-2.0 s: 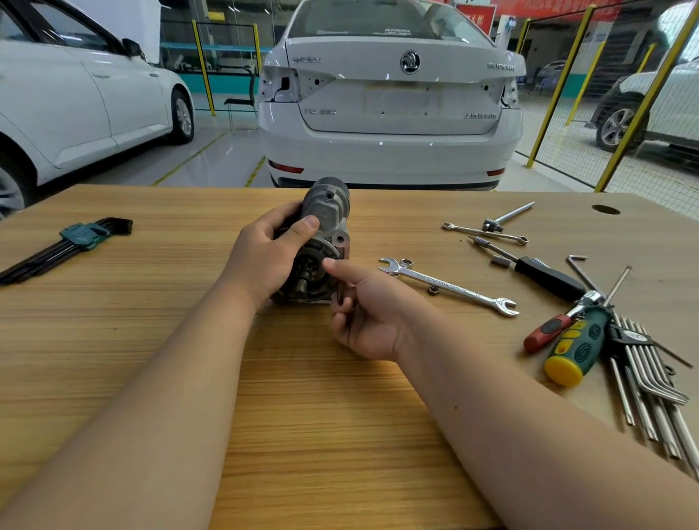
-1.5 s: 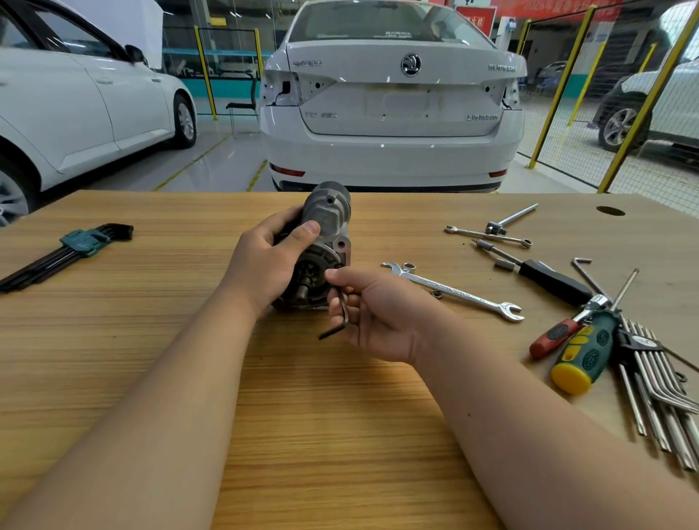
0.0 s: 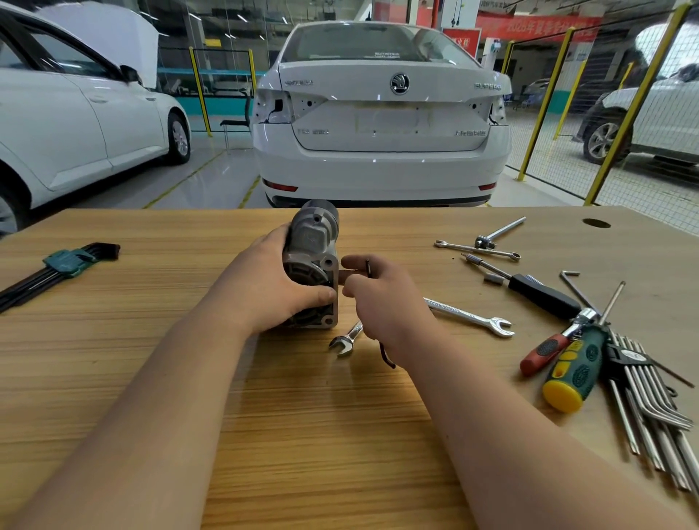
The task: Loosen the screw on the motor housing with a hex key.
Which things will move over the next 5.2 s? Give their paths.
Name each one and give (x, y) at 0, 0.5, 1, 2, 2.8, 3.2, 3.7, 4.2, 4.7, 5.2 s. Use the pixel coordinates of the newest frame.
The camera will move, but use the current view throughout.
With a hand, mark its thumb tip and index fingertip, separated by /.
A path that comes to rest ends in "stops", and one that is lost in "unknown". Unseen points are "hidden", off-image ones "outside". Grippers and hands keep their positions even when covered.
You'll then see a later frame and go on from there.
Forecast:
grey and black starter motor: (311, 263) (311, 262) (310, 261) (309, 259) (312, 261) (324, 251) (324, 250) (319, 264) (309, 264) (316, 273)
black L-shaped hex key: (383, 352) (381, 354) (385, 358) hidden hidden (394, 345) (401, 344) (438, 325) (466, 320) (444, 298)
long dark screw: hidden hidden hidden hidden hidden (342, 269) (360, 269) (401, 274) (446, 262) (453, 281)
left hand: (337, 291)/(306, 227) (337, 287)/(300, 221) (332, 279)/(300, 218) (328, 283)/(298, 216) (329, 261)/(297, 217) (353, 265)/(354, 259) (353, 266)/(347, 268) (312, 234)/(309, 204) (280, 231)/(290, 233) (299, 235)/(306, 253)
right hand: (349, 282)/(340, 256) (343, 280)/(330, 258) (338, 285)/(322, 266) (310, 295)/(328, 305) (339, 263)/(347, 287) (367, 258)/(358, 279) (369, 253)/(360, 276) (414, 253)/(405, 262) (456, 267)/(453, 267) (476, 286)/(464, 282)

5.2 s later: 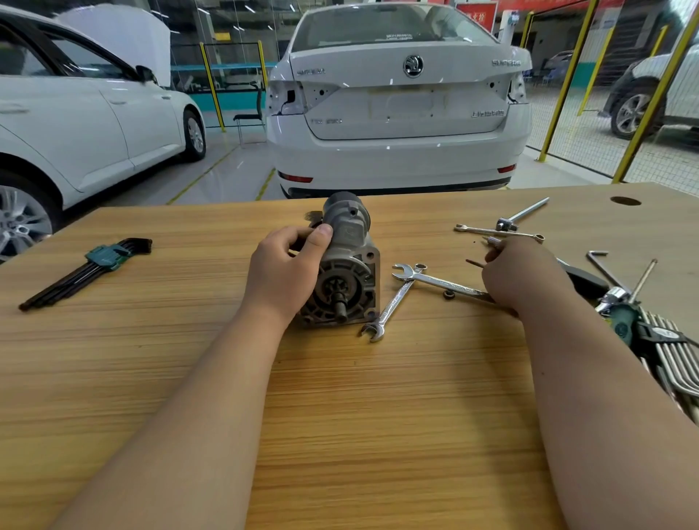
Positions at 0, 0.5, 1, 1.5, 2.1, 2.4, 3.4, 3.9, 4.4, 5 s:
grey and black starter motor: (341, 259) (343, 260) (341, 259) (341, 261) (340, 260) (341, 261) (352, 263) (368, 267) (348, 265) (351, 259)
black L-shaped hex key: (467, 280) (443, 257) (417, 231) (409, 294) (409, 291) (410, 287) (433, 219) (448, 212) (396, 222) (416, 213)
long dark screw: (476, 263) (481, 287) (481, 287) (481, 287) (481, 287) (481, 287) (481, 287) (481, 287) hidden hidden
left hand: (323, 222)/(329, 240) (322, 224)/(331, 244) (314, 227)/(331, 234) (300, 231)/(321, 241) (308, 233)/(323, 245) (305, 232)/(314, 253) (324, 224)/(319, 261) (352, 237)/(333, 268) (338, 242)/(304, 218) (363, 249)/(298, 207)
right hand: (499, 268)/(487, 265) (386, 265)/(377, 271) (409, 231)/(395, 247) (401, 242)/(391, 265) (398, 245)/(396, 271) (409, 243)/(399, 262) (412, 234)/(401, 242) (428, 218)/(412, 222) (392, 239)/(383, 260) (401, 229)/(394, 257)

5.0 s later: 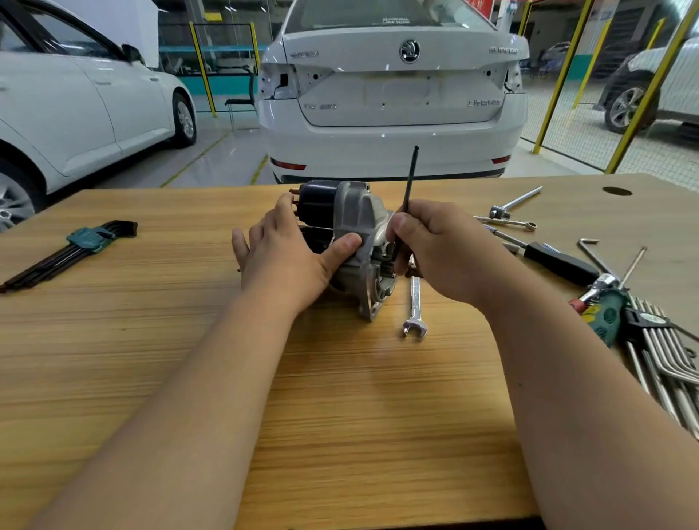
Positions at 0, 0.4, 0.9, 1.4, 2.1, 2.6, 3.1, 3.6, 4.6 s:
grey and black starter motor: (342, 243) (338, 243) (339, 244) (337, 243) (335, 242) (323, 240) stops
black L-shaped hex key: (408, 195) (409, 195) (401, 204) (399, 201) (395, 197) (380, 194) (374, 196) (368, 265) (386, 243)
left hand: (354, 232)/(288, 189) (344, 237)/(288, 195) (352, 253)/(295, 178) (354, 251)/(294, 179) (356, 253)/(290, 172) (381, 254)/(319, 170) (383, 249)/(313, 172) (379, 264)/(318, 172) (335, 243)/(284, 175)
right hand: (393, 211)/(385, 240) (399, 212)/(391, 237) (388, 237)/(393, 235) (386, 243)/(397, 265) (391, 240)/(386, 237) (373, 237)/(366, 202) (370, 238)/(363, 224) (362, 264)/(365, 262) (391, 242)/(382, 227)

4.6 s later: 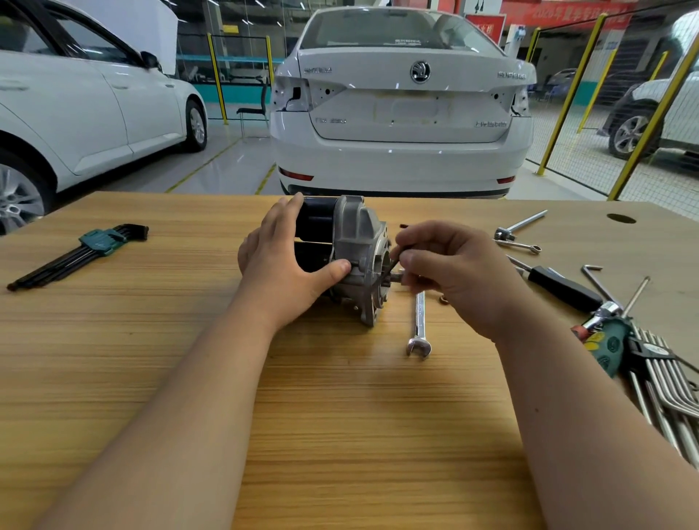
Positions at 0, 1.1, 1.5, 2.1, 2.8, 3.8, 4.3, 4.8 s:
black L-shaped hex key: (394, 262) (393, 214) (407, 228) (408, 228) (405, 232) (394, 217) stops
left hand: (344, 258)/(297, 190) (350, 262)/(313, 259) (346, 260)/(323, 265) (345, 263)/(324, 260) stops
right hand: (400, 261)/(391, 246) (393, 248)/(389, 244) (387, 263)/(384, 264) (387, 256)/(382, 260) (386, 257)/(385, 261) (382, 253)/(382, 260) (381, 250)/(388, 274) (374, 256)/(382, 245)

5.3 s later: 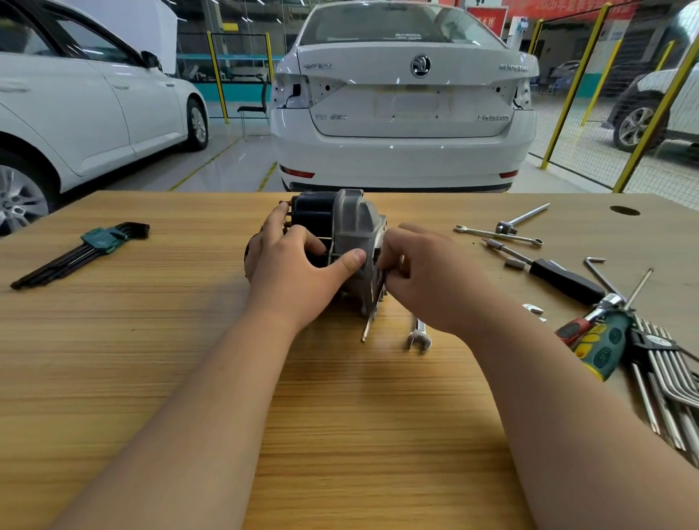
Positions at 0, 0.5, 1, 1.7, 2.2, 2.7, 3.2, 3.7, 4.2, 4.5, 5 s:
black L-shaped hex key: (375, 303) (413, 260) (403, 223) (400, 233) (389, 243) (396, 230) (391, 203) (388, 202) (380, 315) (382, 315) (425, 244)
left hand: (362, 254)/(326, 256) (369, 269)/(327, 256) stops
right hand: (384, 274)/(381, 275) (388, 265)/(390, 264) (382, 255)/(385, 228) (383, 254)/(379, 251) (380, 254)/(376, 256) (382, 252)/(392, 221) (381, 253)/(382, 248) (382, 249)/(380, 239) (378, 278)/(375, 276) (383, 279)/(376, 278) (389, 264)/(386, 259)

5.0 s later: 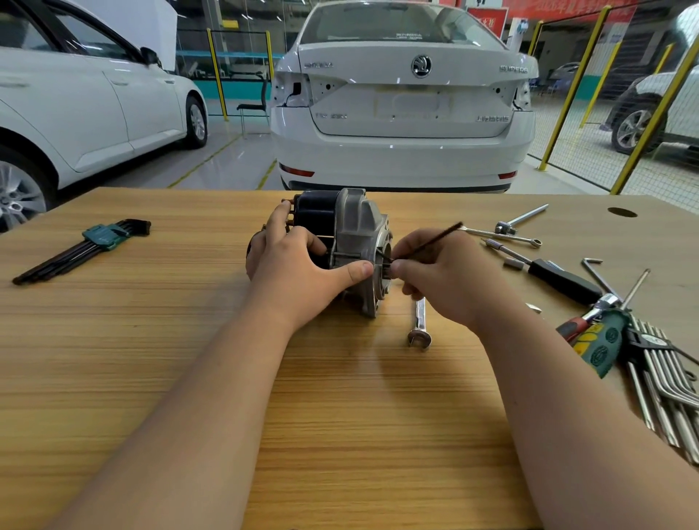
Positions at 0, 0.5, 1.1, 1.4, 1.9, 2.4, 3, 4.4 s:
black L-shaped hex key: (426, 244) (410, 224) (397, 235) (399, 237) (407, 240) (383, 255) (396, 243) (374, 282)
right hand: (390, 263)/(388, 258) (390, 247)/(386, 236) (385, 248)/(380, 250) (386, 247)/(378, 253) (383, 248)/(382, 268) (383, 248)/(383, 270) (384, 243)/(382, 275) (378, 267)/(379, 256)

